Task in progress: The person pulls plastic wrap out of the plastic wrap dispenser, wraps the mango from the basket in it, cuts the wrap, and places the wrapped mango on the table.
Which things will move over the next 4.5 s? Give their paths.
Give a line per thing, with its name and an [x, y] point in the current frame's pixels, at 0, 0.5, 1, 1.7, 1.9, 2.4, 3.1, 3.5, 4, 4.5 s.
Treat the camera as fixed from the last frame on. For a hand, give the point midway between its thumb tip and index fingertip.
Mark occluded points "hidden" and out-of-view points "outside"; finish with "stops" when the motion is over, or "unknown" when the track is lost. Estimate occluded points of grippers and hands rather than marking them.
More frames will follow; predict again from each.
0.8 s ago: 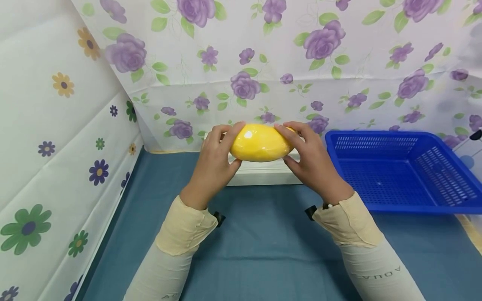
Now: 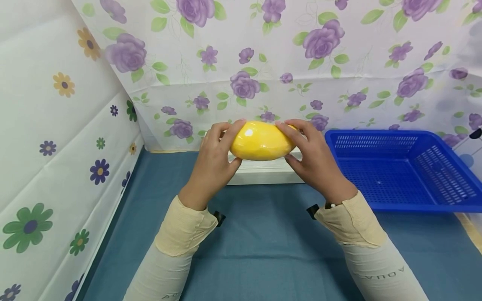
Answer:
yellow mango: [262, 140] [262, 138] [262, 136] [263, 135] [263, 134] [264, 132] [264, 136] [265, 149] [265, 174] [264, 202]
clear plastic wrap sheet: [262, 145] [262, 142] [262, 140] [263, 139] [263, 139] [264, 138] [264, 141] [265, 151] [264, 173] [262, 196]
left hand: [241, 141] [241, 138] [240, 135] [241, 135] [240, 135] [240, 133] [240, 136] [241, 149] [240, 175] [240, 200]
right hand: [276, 140] [277, 138] [278, 136] [279, 135] [279, 134] [281, 133] [282, 137] [284, 148] [283, 175] [282, 199]

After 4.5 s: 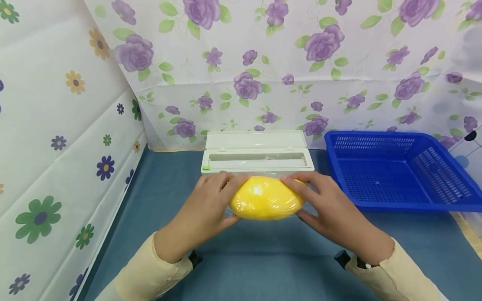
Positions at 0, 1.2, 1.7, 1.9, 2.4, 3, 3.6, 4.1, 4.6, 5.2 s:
yellow mango: [267, 198] [264, 227] [262, 226] [262, 225] [259, 222] [256, 215] [258, 206] [258, 197] [259, 191] [260, 187]
left hand: [243, 197] [245, 224] [246, 223] [246, 222] [246, 219] [244, 214] [252, 203] [251, 196] [253, 189] [252, 186]
right hand: [284, 196] [277, 222] [275, 222] [275, 222] [258, 223] [255, 215] [254, 201] [255, 197] [258, 189] [260, 187]

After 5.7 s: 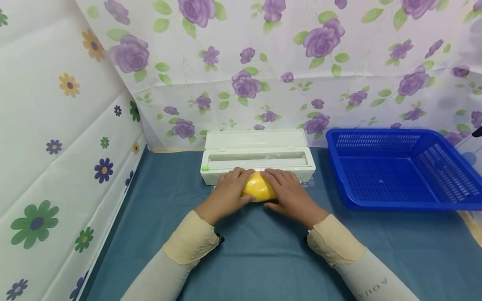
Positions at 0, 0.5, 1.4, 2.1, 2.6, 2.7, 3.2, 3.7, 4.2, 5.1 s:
yellow mango: [260, 186] [259, 184] [260, 175] [259, 170] [261, 162] [260, 161] [261, 159] [262, 158] [263, 157] [262, 177]
clear plastic wrap sheet: [260, 184] [259, 182] [260, 174] [259, 170] [260, 164] [260, 163] [261, 162] [262, 161] [263, 160] [262, 177]
left hand: [252, 184] [251, 179] [245, 174] [243, 170] [243, 162] [243, 162] stops
right hand: [260, 188] [261, 184] [263, 176] [266, 170] [268, 163] [268, 162] [271, 160] [271, 159] [272, 159] [273, 179]

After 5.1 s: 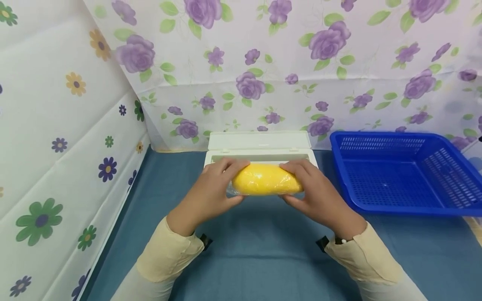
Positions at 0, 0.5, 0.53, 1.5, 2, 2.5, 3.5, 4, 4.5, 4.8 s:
yellow mango: [266, 179] [265, 197] [265, 199] [266, 212] [264, 217] [264, 220] [259, 214] [260, 208] [263, 203] [262, 199]
clear plastic wrap sheet: [265, 179] [265, 192] [264, 193] [262, 193] [262, 195] [262, 198] [260, 196] stops
left hand: [244, 180] [246, 198] [246, 199] [248, 210] [248, 214] [248, 219] [247, 211] [255, 208] [256, 203] [255, 199]
right hand: [277, 181] [275, 198] [275, 199] [273, 210] [272, 215] [271, 219] [261, 211] [261, 202] stops

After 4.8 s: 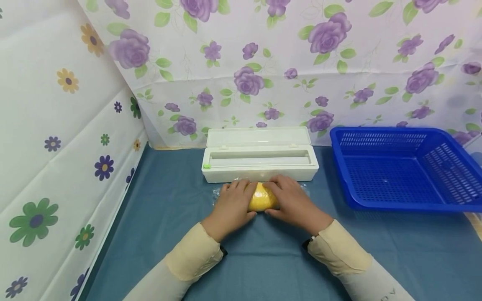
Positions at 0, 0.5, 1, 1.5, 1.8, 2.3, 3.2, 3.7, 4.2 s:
clear plastic wrap sheet: [261, 191] [260, 189] [259, 187] [260, 191] [261, 196] [260, 206] [255, 201] [255, 200] [260, 197]
left hand: [254, 197] [252, 192] [250, 187] [251, 190] [251, 190] [251, 192] [269, 187] stops

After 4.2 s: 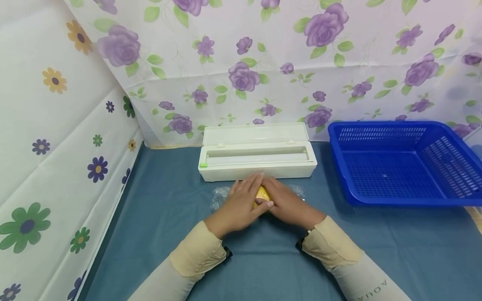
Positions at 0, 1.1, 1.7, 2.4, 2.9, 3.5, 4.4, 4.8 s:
yellow mango: [259, 195] [263, 187] [269, 183] [266, 182] [262, 179] [258, 179] stops
clear plastic wrap sheet: [258, 196] [263, 188] [269, 185] [266, 184] [262, 182] [257, 183] stops
left hand: [264, 186] [258, 187] [258, 182] [255, 181] [249, 167] [239, 161] stops
right hand: [252, 189] [266, 172] [275, 163] [271, 165] [270, 166] stops

